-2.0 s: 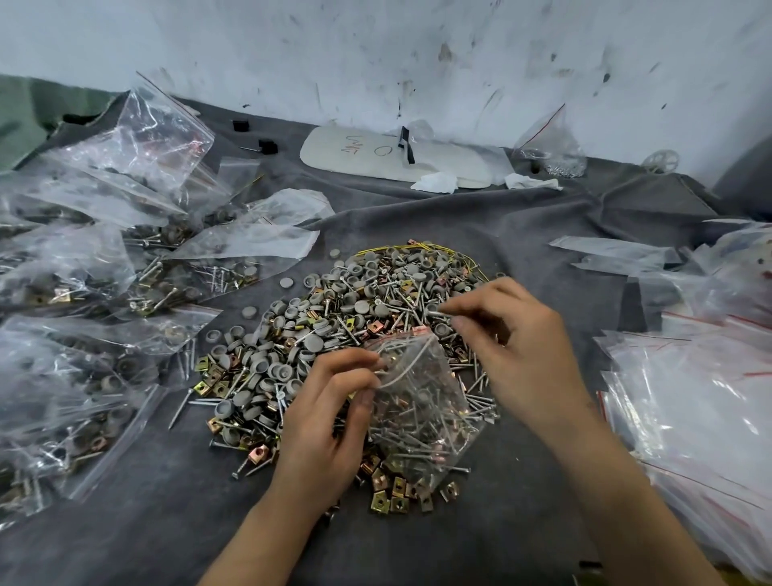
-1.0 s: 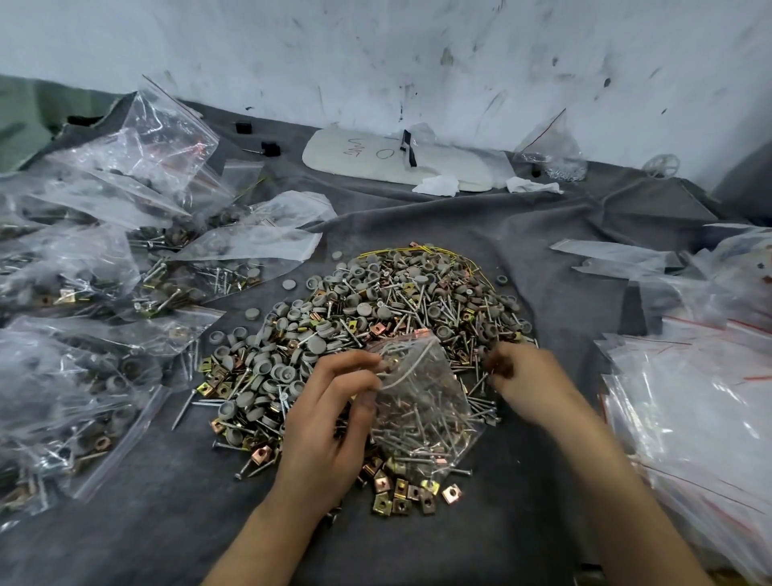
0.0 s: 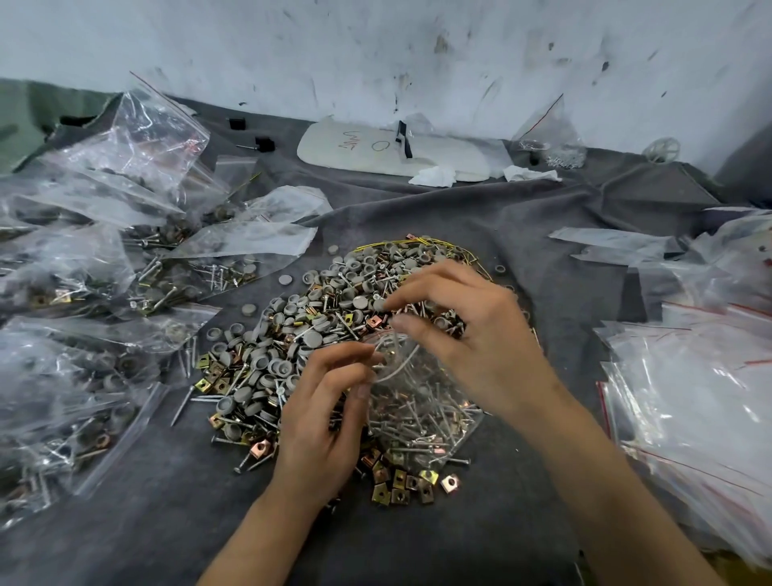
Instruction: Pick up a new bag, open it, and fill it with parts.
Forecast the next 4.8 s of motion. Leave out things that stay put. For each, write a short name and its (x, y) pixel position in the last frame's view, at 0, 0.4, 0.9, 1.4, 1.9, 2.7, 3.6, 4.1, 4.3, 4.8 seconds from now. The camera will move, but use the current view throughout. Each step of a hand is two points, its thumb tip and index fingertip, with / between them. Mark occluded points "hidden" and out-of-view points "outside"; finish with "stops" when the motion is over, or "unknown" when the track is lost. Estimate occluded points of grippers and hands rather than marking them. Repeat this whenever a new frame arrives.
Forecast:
right hand: (393, 314)/(384, 300) (475, 314)/(469, 307) (474, 377)/(468, 371) (469, 360)/(462, 356) (446, 333)/(433, 311) (393, 329)/(386, 319) (426, 306)/(429, 304) (413, 286)/(413, 286) (407, 301)/(385, 288) (379, 311)/(375, 300)

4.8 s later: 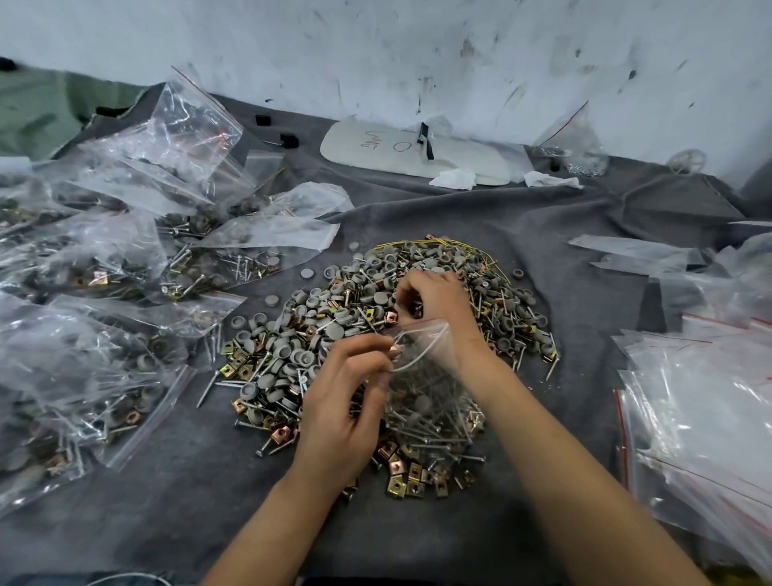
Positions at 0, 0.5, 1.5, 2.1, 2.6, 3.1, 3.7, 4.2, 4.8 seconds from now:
clear zip bag of parts: (427, 390) (430, 400) (432, 390) (434, 391) (433, 392) (429, 410) (438, 389) (432, 400) (442, 381)
right hand: (399, 308)/(395, 297) (402, 327)/(388, 323) (458, 299)/(464, 282) (474, 329)/(466, 323) (466, 359)/(468, 354) (404, 329)/(403, 318) (498, 343)/(501, 334) (401, 331)/(403, 318) (531, 350)/(526, 345)

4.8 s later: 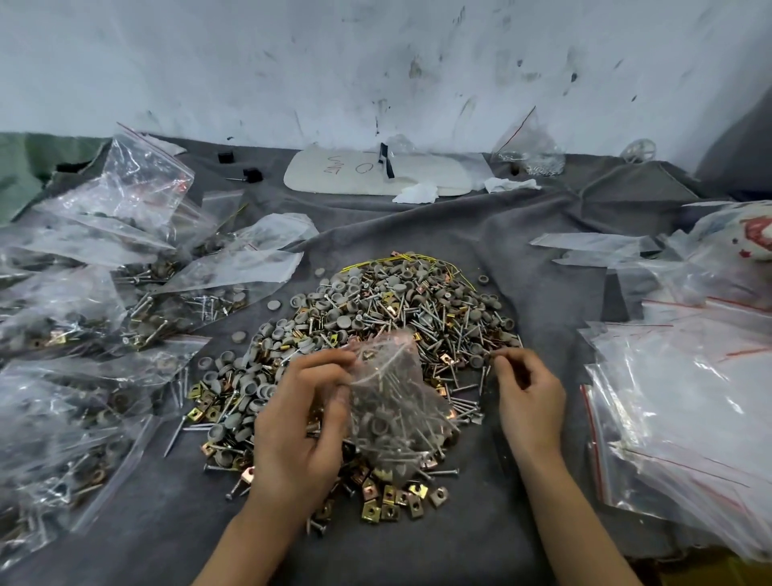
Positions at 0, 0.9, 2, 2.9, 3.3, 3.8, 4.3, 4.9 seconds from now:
clear zip bag of parts: (396, 401) (358, 296) (468, 370) (412, 340) (415, 345) (409, 351) (440, 350) (444, 342)
brass square clip: hidden hidden hidden hidden hidden (450, 421) (460, 387) (448, 380)
left hand: (342, 380)/(348, 370) (327, 250)/(336, 250) (435, 350)/(448, 351) (383, 322)/(391, 318) (383, 327)/(392, 324) (380, 335)/(385, 331) (473, 412)/(460, 382) (460, 402)/(455, 366)
right hand: (497, 355)/(490, 351) (434, 391)/(432, 369) (514, 272)/(525, 255) (431, 429)/(427, 412) (427, 441)/(424, 427) (454, 427)/(454, 423) (476, 397)/(459, 390) (455, 390)/(450, 380)

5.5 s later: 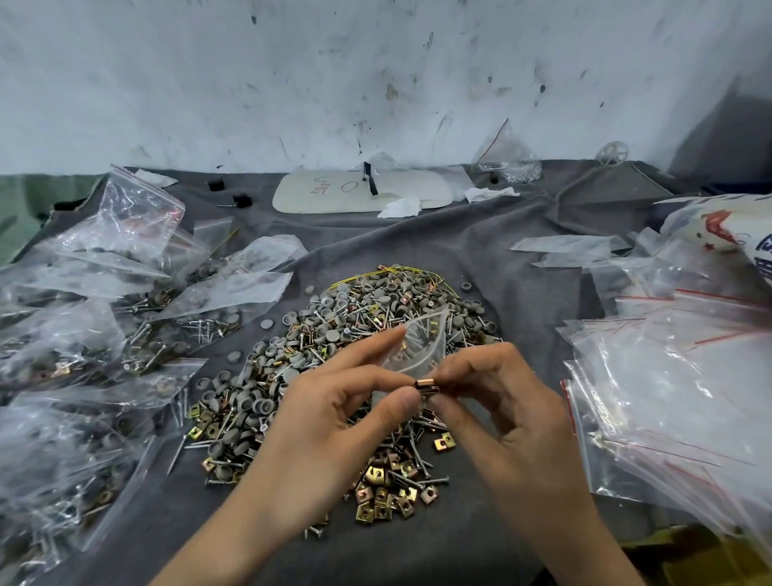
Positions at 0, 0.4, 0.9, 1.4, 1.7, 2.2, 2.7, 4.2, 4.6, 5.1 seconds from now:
clear zip bag of parts: (413, 353) (406, 353) (414, 361) (416, 364) (421, 369) (424, 368) (420, 370) (431, 403) (412, 400) (373, 377)
brass square clip: (426, 385) (417, 394) (415, 406) (417, 410) (421, 418) (419, 418) (419, 412) (479, 369) hidden hidden
left hand: (423, 399)/(434, 378) (423, 405)/(419, 385) (426, 423)/(423, 382) (426, 428)/(426, 390) (440, 432)/(427, 411) (440, 428)/(423, 407) (426, 430)/(421, 396) (405, 375)/(440, 386) (375, 390)/(400, 364) (332, 357)/(339, 354)
right hand: (425, 393)/(440, 375) (420, 407)/(414, 380) (421, 412)/(427, 400) (422, 424)/(430, 384) (424, 432)/(437, 392) (428, 431)/(441, 405) (404, 428)/(407, 415) (472, 380)/(477, 351) (477, 422)/(477, 384) (439, 446)/(436, 426)

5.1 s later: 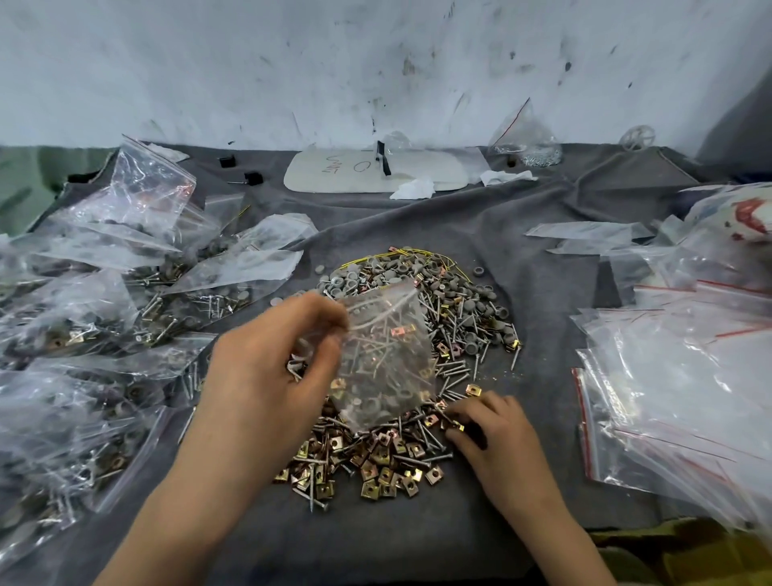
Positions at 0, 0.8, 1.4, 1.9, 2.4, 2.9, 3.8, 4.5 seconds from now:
clear zip bag of parts: (384, 355) (372, 372) (412, 383) (408, 377) (374, 364) (384, 372) (398, 388) (422, 403)
left hand: (343, 334)/(349, 330) (348, 356)/(360, 349) (410, 389)/(418, 385) (401, 382)/(407, 381) (344, 350)/(357, 345) (366, 355)/(368, 362) (377, 373)/(386, 371) (408, 392)/(415, 397)
right hand: (446, 429)/(443, 409) (471, 395)/(471, 382) (433, 348)/(418, 342) (450, 326)/(439, 298) (426, 413)/(420, 401) (453, 372)/(453, 369) (435, 508)/(428, 482) (460, 336)/(456, 327)

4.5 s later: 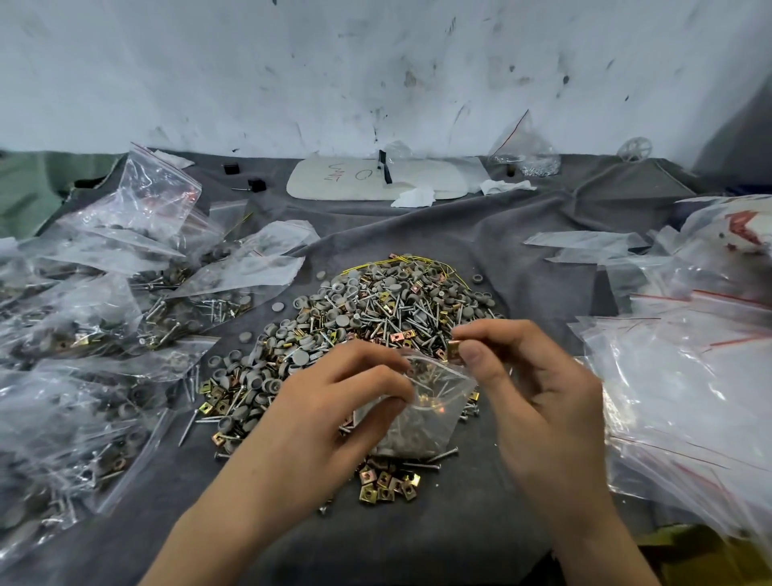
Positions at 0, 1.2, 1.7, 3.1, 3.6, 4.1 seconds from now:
clear zip bag of parts: (420, 406) (379, 384) (382, 388) (389, 398) (380, 392) (373, 389)
left hand: (406, 394)/(412, 400) (361, 365)/(368, 363) (359, 367)/(367, 366) (366, 381)/(377, 381) (362, 376)/(365, 378) (348, 372)/(350, 374)
right hand: (456, 340)/(453, 332) (434, 396)/(427, 377) (426, 399)/(426, 387) (446, 368)/(444, 355) (448, 341)/(440, 336) (421, 396)/(413, 376)

